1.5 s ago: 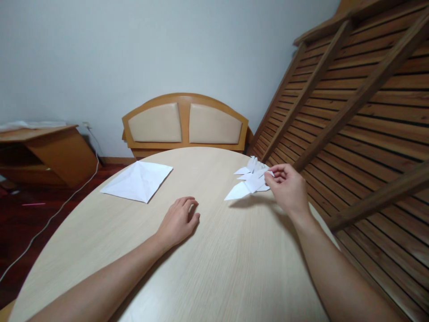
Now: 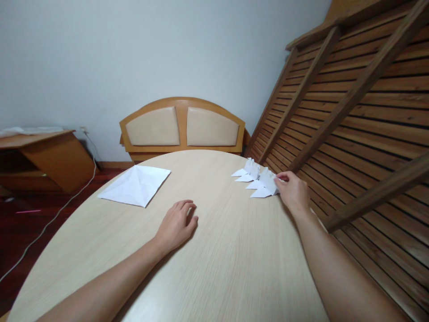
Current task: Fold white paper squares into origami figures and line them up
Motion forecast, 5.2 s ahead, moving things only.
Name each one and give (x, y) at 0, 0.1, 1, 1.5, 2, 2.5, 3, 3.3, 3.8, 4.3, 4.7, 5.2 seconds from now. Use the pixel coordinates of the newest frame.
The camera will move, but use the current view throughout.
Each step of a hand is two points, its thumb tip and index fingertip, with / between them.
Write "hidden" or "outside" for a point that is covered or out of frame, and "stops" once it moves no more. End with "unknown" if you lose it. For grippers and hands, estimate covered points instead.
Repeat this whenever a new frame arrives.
white paper square: (137, 185) (137, 185) (128, 183) (126, 180) (171, 217) (202, 229) (207, 229) (201, 224) (197, 220) (193, 214) (195, 213) (197, 207)
left hand: (195, 215)/(196, 209) (195, 216)/(196, 209) (146, 193)/(141, 189) (143, 191)/(142, 196) (199, 243)/(201, 244) (198, 233)/(196, 209) (199, 233)/(199, 212) (197, 228)/(194, 207) (179, 216)/(185, 202) (183, 230)/(191, 215) (178, 256)/(193, 218) (177, 214)/(177, 223)
right hand: (276, 179)/(277, 178) (275, 179)/(276, 176) (211, 214)/(208, 199) (209, 211)/(208, 199) (211, 199)/(209, 191) (215, 212)/(209, 207) (203, 218)/(203, 200) (201, 220)/(199, 202) (203, 219)/(201, 206) (208, 251)/(199, 213) (212, 235)/(204, 212) (219, 224)/(212, 211)

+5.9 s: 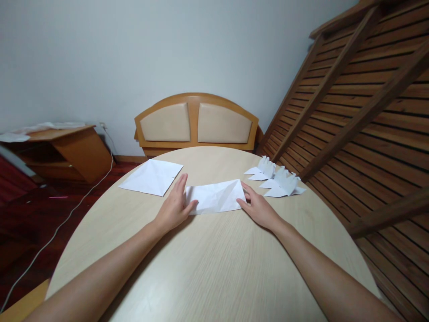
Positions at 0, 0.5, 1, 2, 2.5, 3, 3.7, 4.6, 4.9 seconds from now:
white paper square: (214, 197) (216, 203) (218, 206) (218, 213) (217, 215) (222, 218) (221, 211) (224, 213) (220, 218)
left hand: (196, 199)/(189, 176) (209, 223)/(218, 212) (209, 227)/(216, 219) (207, 222)/(216, 208) (207, 227)/(215, 217) (205, 252)/(219, 211) (209, 251)/(220, 217) (207, 202)/(211, 202) (203, 202)/(210, 204)
right hand: (238, 199)/(239, 180) (225, 210)/(222, 193) (225, 222)/(224, 198) (230, 216)/(218, 213) (233, 213)/(225, 214) (236, 207)/(229, 208) (233, 213)/(226, 213) (232, 201)/(229, 200) (236, 202)/(227, 204)

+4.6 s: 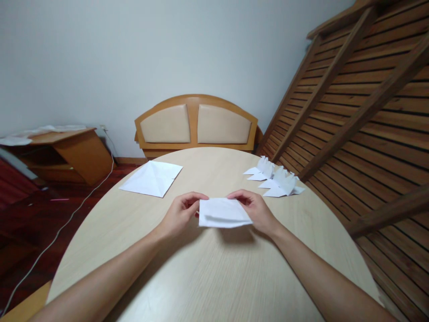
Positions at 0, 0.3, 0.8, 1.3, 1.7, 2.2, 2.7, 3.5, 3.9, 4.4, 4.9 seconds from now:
white paper square: (222, 213) (217, 218) (214, 212) (215, 210) (215, 211) (217, 206) (216, 204) (219, 217) (221, 220) (219, 220) (214, 206)
left hand: (205, 202)/(209, 202) (201, 202)/(208, 204) (207, 208)/(210, 204) (205, 204)/(207, 206) (205, 197)/(201, 198) (204, 200)/(203, 199) (206, 209)/(208, 199) (212, 231)/(216, 216) (206, 209)/(208, 211) (209, 212)/(212, 200) (196, 207)/(213, 201)
right hand: (230, 201)/(226, 200) (233, 202)/(225, 204) (222, 208)/(220, 205) (224, 204)/(223, 204) (226, 199)/(225, 198) (225, 200)/(225, 191) (230, 207)/(222, 209) (231, 219)/(221, 218) (227, 212)/(223, 205) (237, 200)/(231, 199) (240, 209)/(228, 211)

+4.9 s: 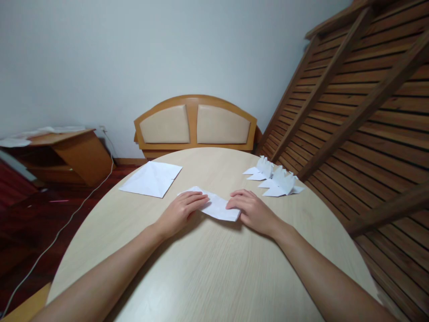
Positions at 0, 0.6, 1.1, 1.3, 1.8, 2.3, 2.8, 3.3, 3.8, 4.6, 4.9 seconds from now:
white paper square: (213, 206) (210, 207) (208, 202) (210, 205) (212, 206) (209, 208) (205, 204) (205, 201) (211, 198) (224, 216) (225, 219)
left hand: (195, 207)/(212, 201) (208, 225)/(210, 219) (204, 211)/(209, 207) (200, 207)/(207, 204) (199, 213)/(208, 209) (208, 216)/(208, 216) (209, 222)/(217, 210) (206, 215)/(210, 210) (199, 198)/(193, 187) (194, 213)/(214, 205) (204, 217)/(216, 210)
right hand: (239, 209)/(227, 211) (231, 218)/(225, 219) (231, 207)/(227, 207) (241, 206)/(230, 207) (241, 207)/(227, 207) (226, 211)/(224, 210) (212, 232)/(209, 206) (220, 209)/(213, 207) (229, 196)/(225, 196) (229, 198)/(225, 199) (225, 199)/(226, 198)

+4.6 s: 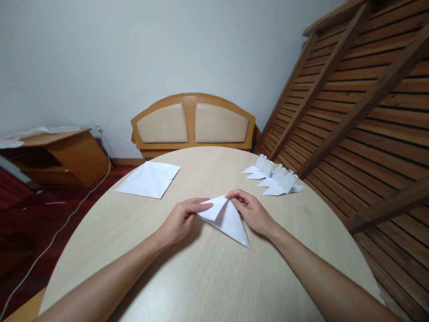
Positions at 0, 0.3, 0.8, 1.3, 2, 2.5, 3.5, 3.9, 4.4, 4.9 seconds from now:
white paper square: (225, 217) (226, 221) (226, 221) (229, 219) (210, 224) (213, 224) (216, 214) stops
left hand: (194, 215)/(214, 207) (204, 220)/(216, 212) (211, 215)/(212, 219) (210, 218)/(211, 214) (204, 214)/(207, 206) (209, 226)/(215, 207) (208, 223)/(214, 208) (212, 228)/(214, 212) (211, 225)/(214, 215) (210, 223)/(214, 217)
right hand: (229, 199)/(225, 200) (226, 200)/(227, 199) (224, 201)/(224, 203) (227, 196)/(227, 201) (213, 228)/(208, 207) (213, 235)/(212, 206) (226, 218)/(220, 209) stops

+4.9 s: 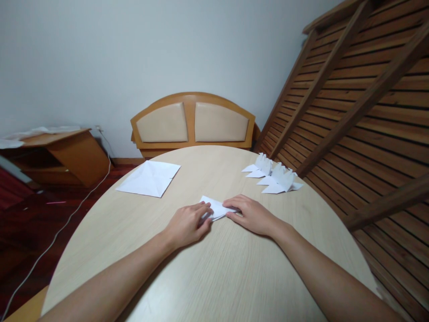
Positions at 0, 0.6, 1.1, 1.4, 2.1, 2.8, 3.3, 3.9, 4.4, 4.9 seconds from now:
white paper square: (216, 208) (212, 206) (214, 206) (213, 206) (211, 210) (207, 212) (211, 218) (216, 221) (213, 213) (217, 212)
left hand: (209, 219)/(214, 213) (211, 217)/(214, 212) (204, 211)/(208, 209) (200, 210)/(205, 205) (194, 205)/(207, 194) (196, 203)/(204, 197) (207, 217)/(215, 205) (208, 223)/(217, 207) (207, 216)/(211, 207) (209, 222)/(215, 207)
right hand: (226, 214)/(221, 208) (219, 213)/(216, 213) (217, 212)/(217, 202) (220, 214)/(216, 206) (217, 213)/(215, 203) (224, 217)/(210, 202) (217, 226)/(210, 212) (216, 229)/(212, 203) (216, 217)/(211, 201) (221, 212)/(217, 195)

